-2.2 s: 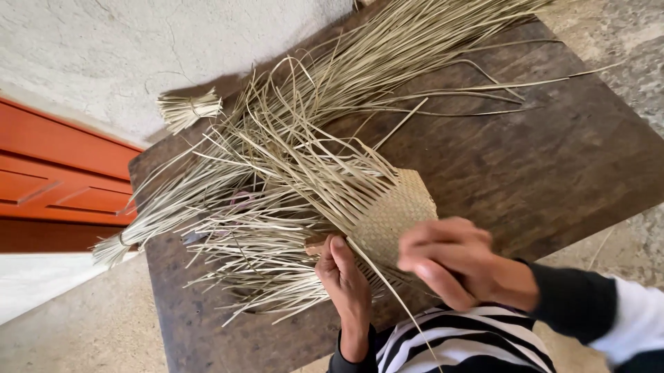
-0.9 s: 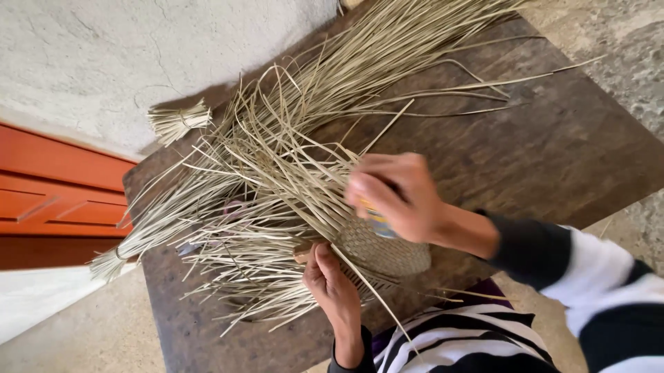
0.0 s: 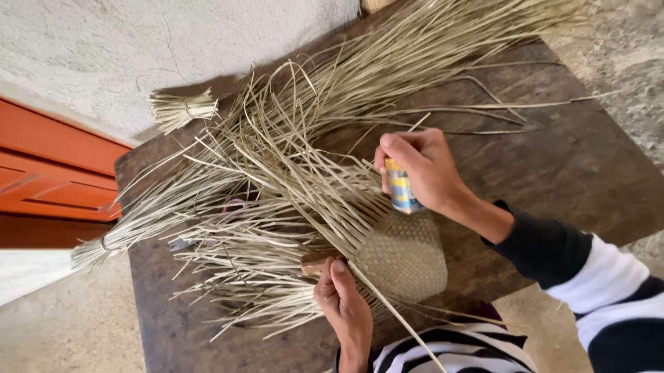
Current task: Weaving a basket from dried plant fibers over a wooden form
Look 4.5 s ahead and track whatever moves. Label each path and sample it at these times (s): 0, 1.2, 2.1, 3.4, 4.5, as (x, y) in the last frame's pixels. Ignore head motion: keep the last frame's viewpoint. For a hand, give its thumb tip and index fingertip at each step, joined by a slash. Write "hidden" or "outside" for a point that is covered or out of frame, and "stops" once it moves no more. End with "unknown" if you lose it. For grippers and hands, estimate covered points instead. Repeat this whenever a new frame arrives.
small glass bottle with yellow and blue label: (400, 188) (401, 202) (398, 191) (386, 202) (421, 252)
right hand: (383, 139)/(384, 175) (385, 159)/(382, 189) (377, 150)/(380, 184) (365, 166)/(367, 194) (401, 228)/(395, 254)

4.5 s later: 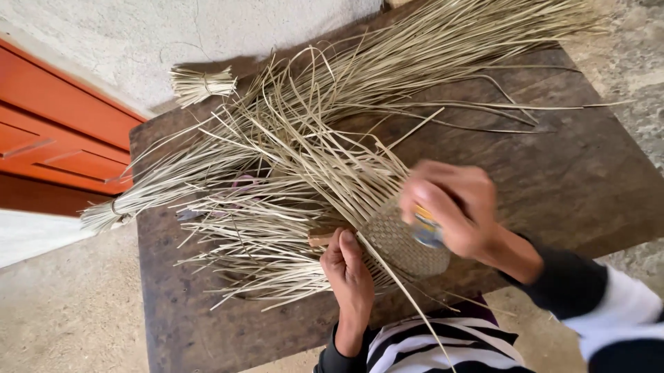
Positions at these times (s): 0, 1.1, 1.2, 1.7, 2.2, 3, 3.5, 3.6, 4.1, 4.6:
small glass bottle with yellow and blue label: (427, 226) hidden hidden (535, 157) (521, 202) stops
partly woven basket on a wooden form: (396, 236) (398, 227) (399, 223) (408, 227) (399, 236) (387, 230) (386, 260) (385, 261) (388, 259) (379, 263)
left hand: (346, 234)/(348, 262) (346, 236)/(345, 263) (345, 234)/(347, 262) (348, 237)/(352, 243) (346, 245)/(354, 222) (336, 245)/(350, 235) (337, 247)/(348, 238) (336, 250)/(349, 236) (337, 251)/(354, 232) (331, 249)/(347, 236)
right hand: (415, 188)/(405, 218) (438, 256)/(426, 266) (431, 274)/(415, 277) (558, 121)/(540, 126) (539, 174)/(556, 153) (371, 272)/(377, 265) (472, 315)/(462, 321) (502, 322)/(493, 331) (411, 262)/(401, 259) (362, 231)/(359, 226)

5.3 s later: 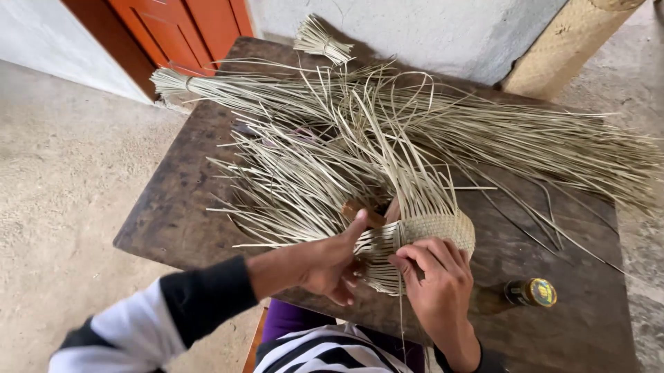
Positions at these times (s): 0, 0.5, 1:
partly woven basket on a wooden form: (420, 238) (426, 249) (425, 254)
left hand: (361, 211)/(374, 277) (392, 215)/(379, 234) (392, 215)/(380, 235)
right hand: (388, 257)/(399, 258) (394, 265)/(404, 268) (491, 245)/(484, 225)

